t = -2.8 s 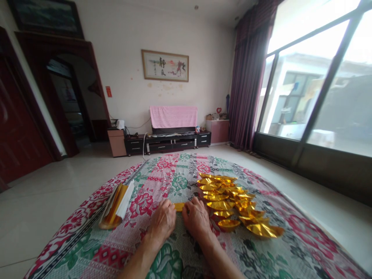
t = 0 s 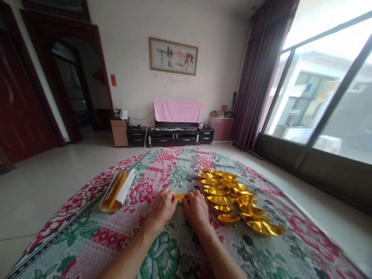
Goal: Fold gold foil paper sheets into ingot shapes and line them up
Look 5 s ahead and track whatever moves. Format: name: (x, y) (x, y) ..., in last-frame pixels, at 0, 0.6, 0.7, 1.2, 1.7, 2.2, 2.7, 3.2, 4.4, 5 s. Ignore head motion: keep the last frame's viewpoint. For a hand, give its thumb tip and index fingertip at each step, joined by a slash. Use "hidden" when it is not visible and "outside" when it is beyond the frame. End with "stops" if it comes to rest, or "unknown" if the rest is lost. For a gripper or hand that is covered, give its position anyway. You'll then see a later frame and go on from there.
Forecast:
left hand: (177, 198)/(175, 200) (172, 198)/(177, 197) (172, 198)/(177, 197) (171, 197)/(177, 199) (171, 197)/(176, 200) (170, 198)/(177, 198) (170, 197)/(177, 197) (168, 198)/(175, 199) (169, 199)/(171, 198) (169, 192)/(171, 191)
right hand: (187, 197)/(186, 200) (186, 198)/(185, 200) (186, 198)/(185, 200) (188, 196)/(185, 200) (190, 198)/(185, 201) (183, 198)/(186, 200) (185, 199)/(186, 199) (189, 197)/(186, 197) (191, 197)/(187, 197) (187, 198)/(184, 186)

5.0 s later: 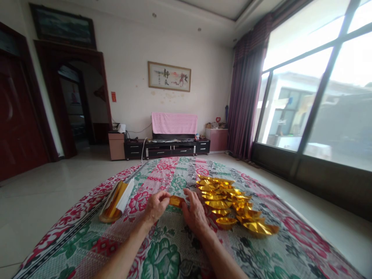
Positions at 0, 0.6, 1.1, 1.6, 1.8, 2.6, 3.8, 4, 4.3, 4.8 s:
left hand: (168, 199)/(170, 198) (166, 197)/(167, 193) (169, 196)/(170, 194) (174, 202)/(174, 197) (174, 204)/(175, 198) (169, 201)/(174, 197) (168, 202)/(173, 196) (168, 202)/(173, 196) (168, 203)/(173, 196) (168, 205)/(174, 197)
right hand: (185, 203)/(183, 192) (180, 207)/(175, 202) (184, 206)/(177, 202) (185, 204)/(178, 201) (185, 203)/(179, 201) (185, 197)/(180, 197) stops

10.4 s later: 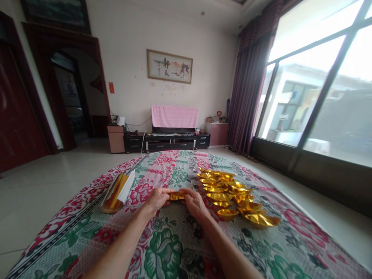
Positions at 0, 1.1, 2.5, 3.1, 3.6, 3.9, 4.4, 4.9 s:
folded gold foil paper: (177, 196) (178, 191) (173, 187) (179, 192) stops
left hand: (171, 197)/(175, 191) (171, 191)/(173, 184) (176, 186)/(178, 189) (175, 193)/(179, 193) (169, 189)/(173, 187) stops
right hand: (185, 196)/(178, 191) (184, 192)/(182, 191) (179, 195)/(174, 194) (185, 189)/(185, 181) (187, 188)/(182, 187) stops

